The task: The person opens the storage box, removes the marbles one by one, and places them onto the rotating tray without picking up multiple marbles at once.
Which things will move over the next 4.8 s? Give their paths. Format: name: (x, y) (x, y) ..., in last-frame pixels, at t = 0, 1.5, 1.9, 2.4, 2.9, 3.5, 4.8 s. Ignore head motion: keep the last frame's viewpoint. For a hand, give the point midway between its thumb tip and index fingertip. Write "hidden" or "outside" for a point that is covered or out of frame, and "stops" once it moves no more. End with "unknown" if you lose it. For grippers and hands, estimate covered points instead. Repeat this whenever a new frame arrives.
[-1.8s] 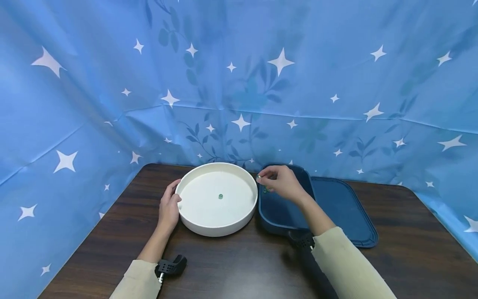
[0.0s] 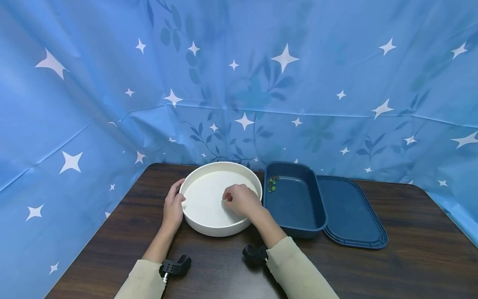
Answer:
blue-green glass marble: hidden hidden hidden hidden (270, 193) (259, 179) (228, 188)
right hand: (227, 204) (277, 185) (276, 191) (275, 194) (274, 193) (263, 179) (234, 189)

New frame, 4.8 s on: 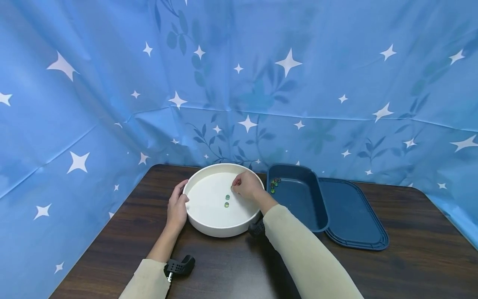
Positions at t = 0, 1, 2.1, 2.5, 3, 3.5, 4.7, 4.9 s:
blue-green glass marble: (232, 187) (225, 198) stops
yellow glass marble: hidden hidden hidden (273, 192) (273, 193) (273, 188) (239, 178) (233, 181)
right hand: (237, 189) (265, 172) (279, 191) (278, 193) (277, 195) (276, 189) (243, 181) (237, 183)

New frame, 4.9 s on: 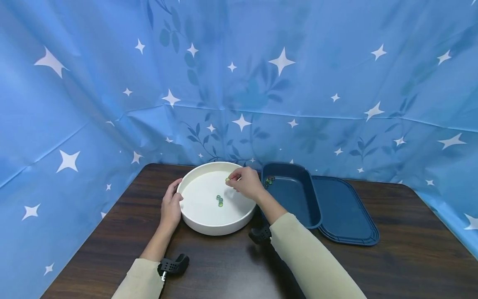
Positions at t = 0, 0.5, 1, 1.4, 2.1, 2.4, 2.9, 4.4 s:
yellow glass marble: (227, 180) (225, 187) (226, 191) stops
right hand: (231, 182) (229, 189) (230, 192) (230, 192) (264, 177) (271, 182) (274, 187) (270, 192)

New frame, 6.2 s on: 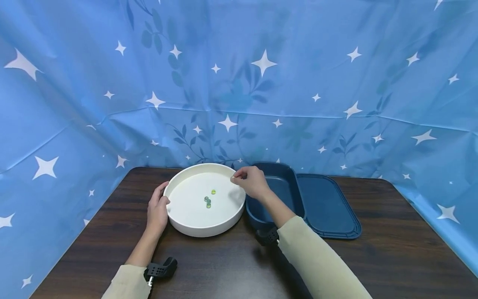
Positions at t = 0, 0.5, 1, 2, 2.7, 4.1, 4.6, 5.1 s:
clear greenish glass marble: (232, 179) (221, 183) (217, 189) (215, 196) (212, 211) stops
right hand: (237, 180) (222, 183) (217, 192) (218, 199) (218, 189) (261, 181) (259, 184) (257, 187)

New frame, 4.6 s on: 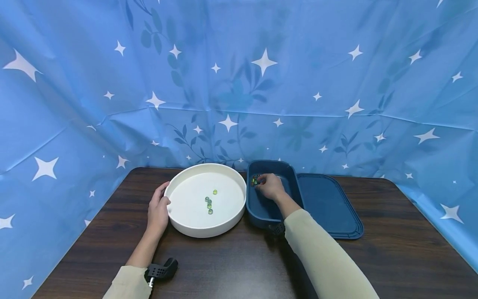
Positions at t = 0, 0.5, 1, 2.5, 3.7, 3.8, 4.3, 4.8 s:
green glass marble: hidden hidden (253, 185) (218, 190) (214, 200) stops
right hand: (260, 184) (258, 187) (256, 186) (221, 191) (217, 197) (220, 194) (254, 185) (264, 181)

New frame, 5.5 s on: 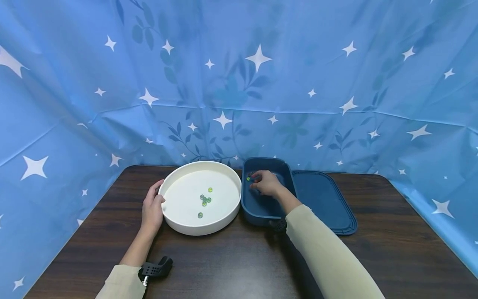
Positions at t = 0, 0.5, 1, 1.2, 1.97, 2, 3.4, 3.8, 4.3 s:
yellow-green glass marble: (248, 179) (248, 179) (248, 183) (249, 182) (242, 177) (241, 177) (208, 193) stops
right hand: (254, 182) (252, 183) (251, 184) (251, 183) (245, 177) (244, 177) (212, 194) (213, 196) (219, 180)

